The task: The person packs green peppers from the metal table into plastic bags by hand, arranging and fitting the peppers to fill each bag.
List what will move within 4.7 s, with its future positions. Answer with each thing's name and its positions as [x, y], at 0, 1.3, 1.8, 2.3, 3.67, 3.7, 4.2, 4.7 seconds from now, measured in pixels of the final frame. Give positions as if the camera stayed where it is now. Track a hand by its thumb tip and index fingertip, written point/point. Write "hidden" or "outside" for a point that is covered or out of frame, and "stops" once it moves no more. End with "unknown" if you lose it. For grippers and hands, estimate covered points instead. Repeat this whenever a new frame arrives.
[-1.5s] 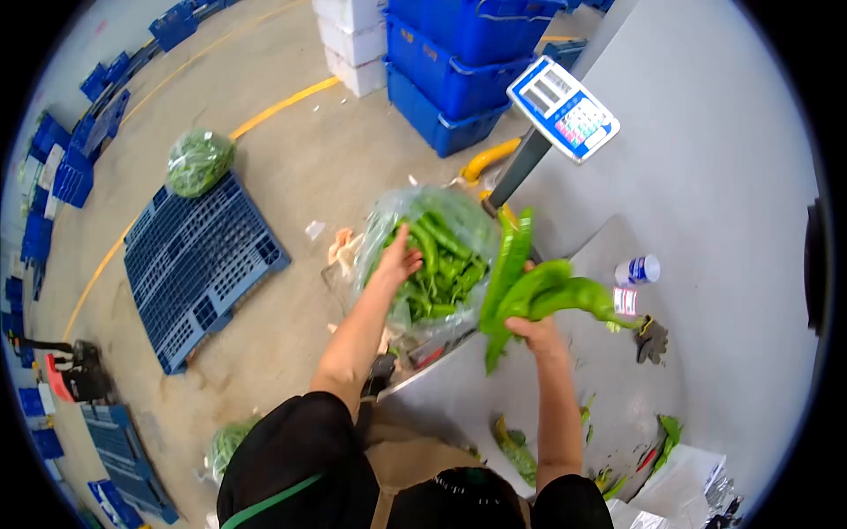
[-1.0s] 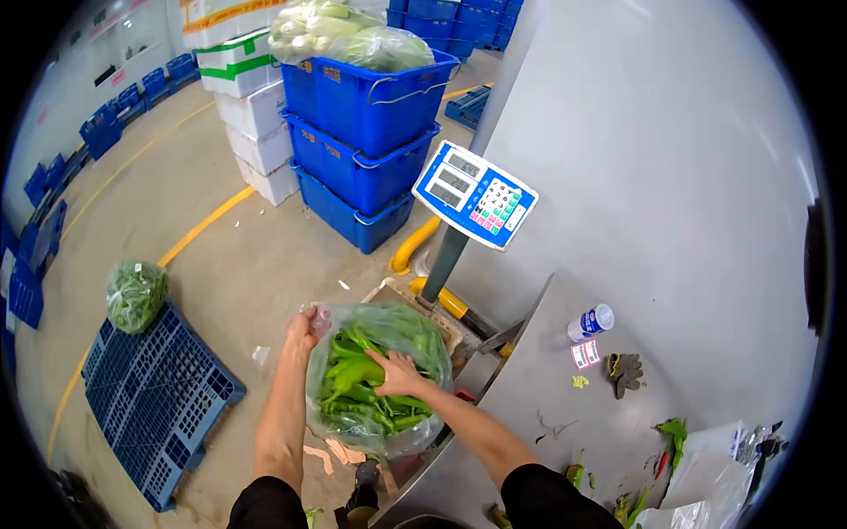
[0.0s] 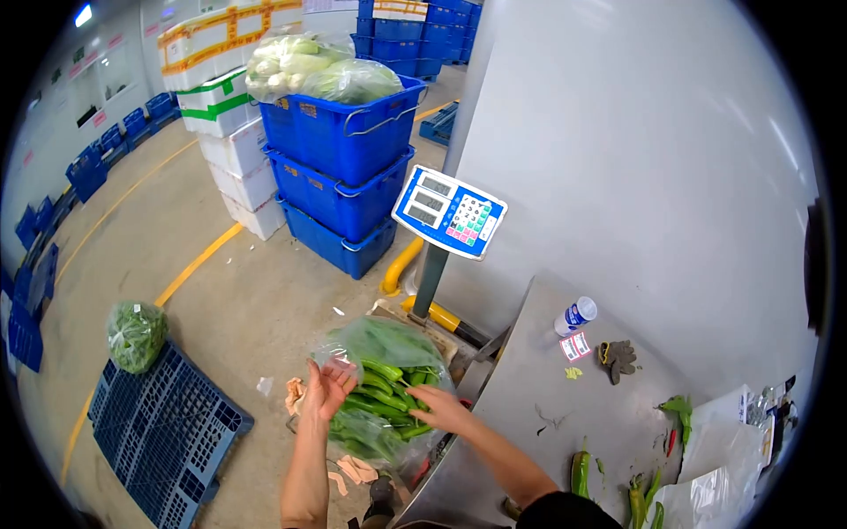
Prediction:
partly filled clear bag of green peppers: [381, 394] [381, 394] [381, 394] [381, 394] [364, 405] [364, 407] [374, 391] [370, 392]
small bunch of green peppers: [679, 413] [679, 413] [683, 411] [659, 390] hidden hidden hidden hidden
long green pepper: hidden outside [700, 454] [683, 420] [388, 387] [389, 387] hidden hidden
left hand: [311, 357]/[337, 357] [663, 438]/[662, 432] [674, 413]/[682, 400] [661, 401]/[657, 399] [366, 478]/[360, 476] [367, 482]/[360, 479] [360, 479]/[359, 468] [297, 452]/[299, 449]
right hand: [413, 412]/[408, 390] outside [694, 463]/[698, 458] [676, 427]/[682, 422] [376, 398]/[384, 390] [375, 395]/[384, 387] [429, 433]/[435, 411] [449, 404]/[454, 391]

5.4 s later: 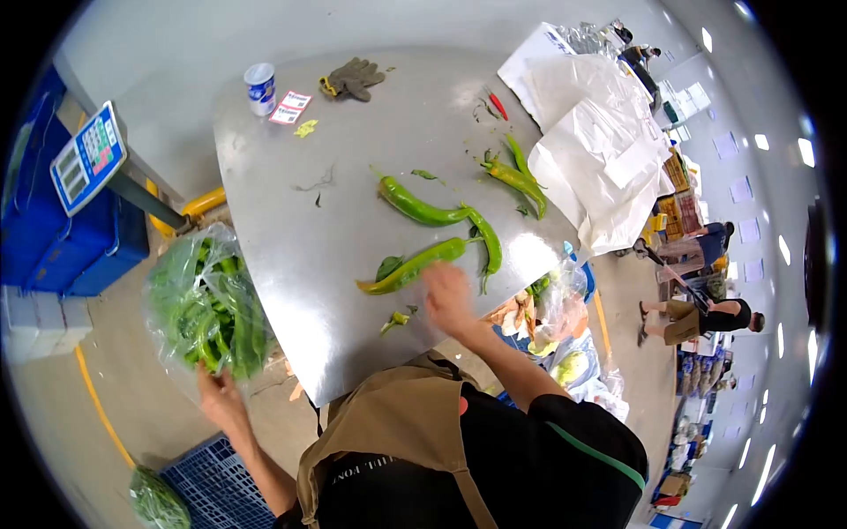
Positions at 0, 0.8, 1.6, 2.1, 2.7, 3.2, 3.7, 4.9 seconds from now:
thick green pepper: [418, 206] [436, 211] [531, 150] [535, 177] [529, 184] stops
yellow-tipped green pepper: [413, 267] [409, 213] [528, 182] hidden hidden hidden hidden hidden
thin curved green pepper: [488, 241] [492, 234] [570, 216] [561, 203] [556, 214] stops
left hand: [226, 372]/[204, 359] [418, 214]/[432, 194] [553, 175]/[545, 179] [543, 194]/[534, 193] [535, 317]/[531, 315] [480, 409]/[475, 406] [459, 471]/[452, 466] unknown
right hand: [433, 296]/[426, 271] [510, 245]/[508, 232] [586, 223]/[573, 216] [572, 221]/[580, 216] [474, 435]/[472, 433] [455, 508]/[453, 510] [449, 509]/[447, 508] unknown

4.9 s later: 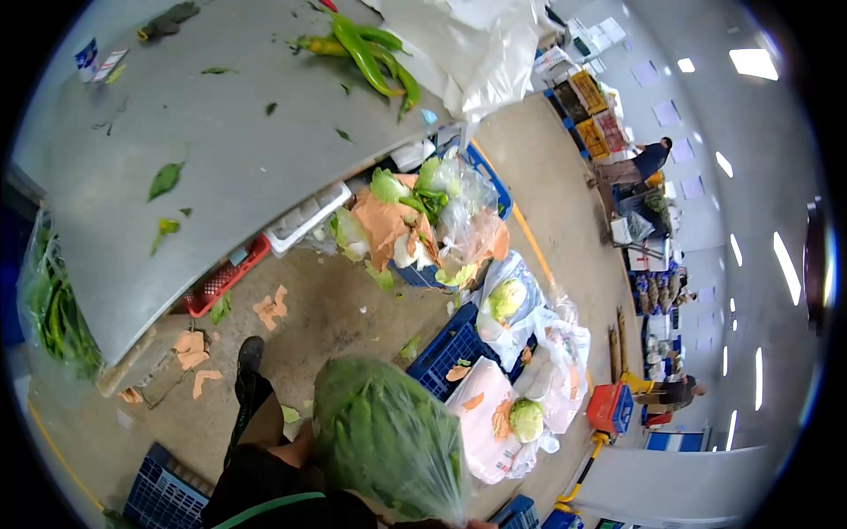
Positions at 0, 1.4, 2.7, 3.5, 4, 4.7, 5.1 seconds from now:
full clear bag of green peppers: hidden outside [350, 18] stops
small knife: hidden hidden hidden hidden hidden [419, 250] [364, 235]

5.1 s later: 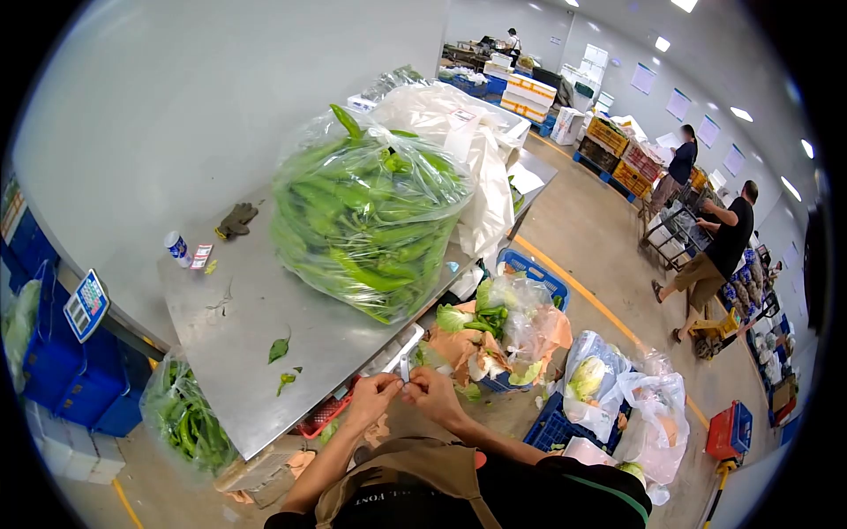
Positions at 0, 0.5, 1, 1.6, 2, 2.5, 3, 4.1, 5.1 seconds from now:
small knife: [404, 374] [366, 388] [427, 229] [395, 140] [394, 118] [397, 98] hidden hidden hidden
left hand: [399, 383]/[398, 382] [342, 374]/[340, 373] [346, 195]/[344, 189] [373, 119]/[372, 118] [376, 96]/[372, 99] [375, 98]/[373, 101] [333, 96]/[332, 97] [339, 157]/[337, 156] [275, 229]/[280, 223]
right hand: [408, 384]/[409, 377] [383, 405]/[380, 389] [427, 253]/[423, 241] [404, 149]/[405, 161] [395, 128]/[394, 137] [401, 109]/[407, 115] [415, 79]/[414, 85] [475, 67]/[468, 73] [378, 376]/[373, 374]

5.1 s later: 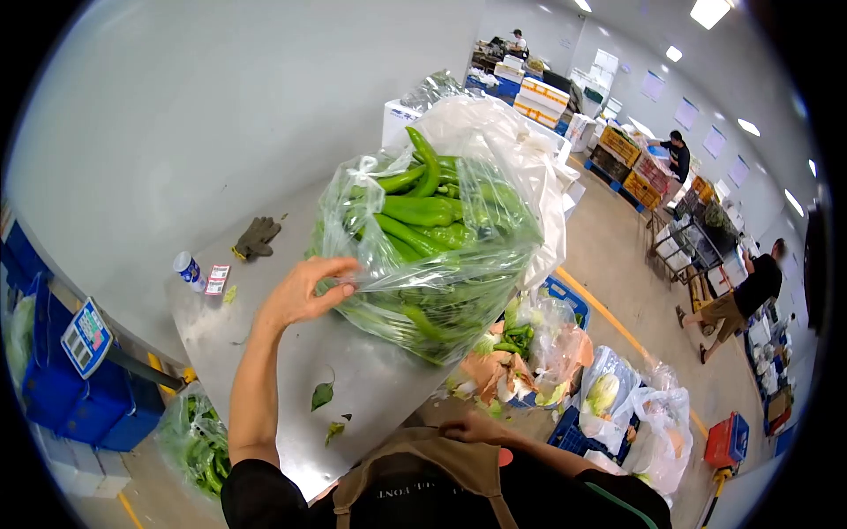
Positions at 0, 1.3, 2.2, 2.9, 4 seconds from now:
handful of green peppers: [417, 192] [422, 197] [372, 148] [295, 64] [258, 421]
left hand: [348, 290]/[352, 280] [416, 237]/[418, 172] [372, 179]/[367, 145] [287, 22]/[297, 26] [244, 419]/[210, 409]
right hand: [448, 430]/[440, 426] [477, 209]/[465, 196] [432, 138]/[435, 116] [344, 45]/[337, 41] [241, 396]/[240, 395]

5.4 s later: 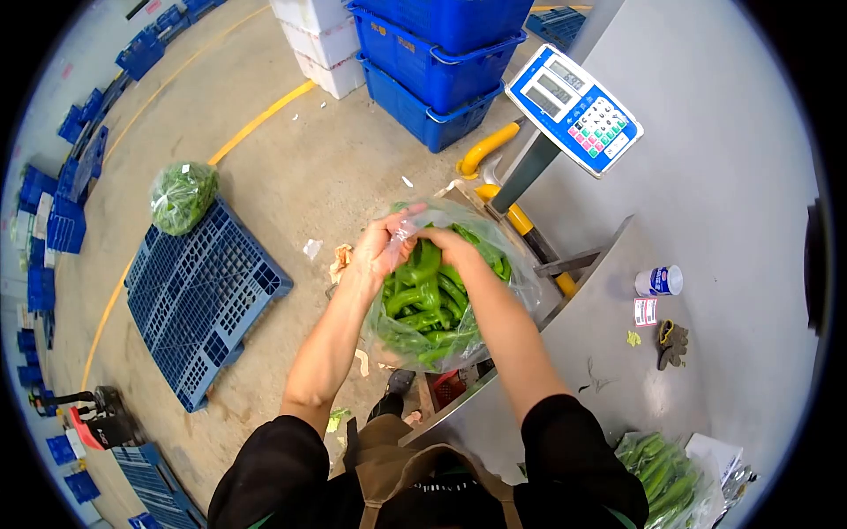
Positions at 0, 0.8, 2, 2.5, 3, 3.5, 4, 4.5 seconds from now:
full clear bag of green peppers: [666, 479] [666, 479] [666, 479] [666, 479] [666, 479] [666, 479] [666, 479] outside
left hand: [400, 211]/[418, 204] [386, 195]/[406, 191] [380, 193]/[402, 189] [369, 195]/[394, 198] [337, 221]/[379, 219] [459, 343]/[462, 357] outside [676, 526]/[689, 515]
right hand: [412, 232]/[407, 234] [405, 269]/[430, 247] [405, 274]/[416, 265] [390, 273]/[397, 267] [405, 285]/[421, 266] unknown

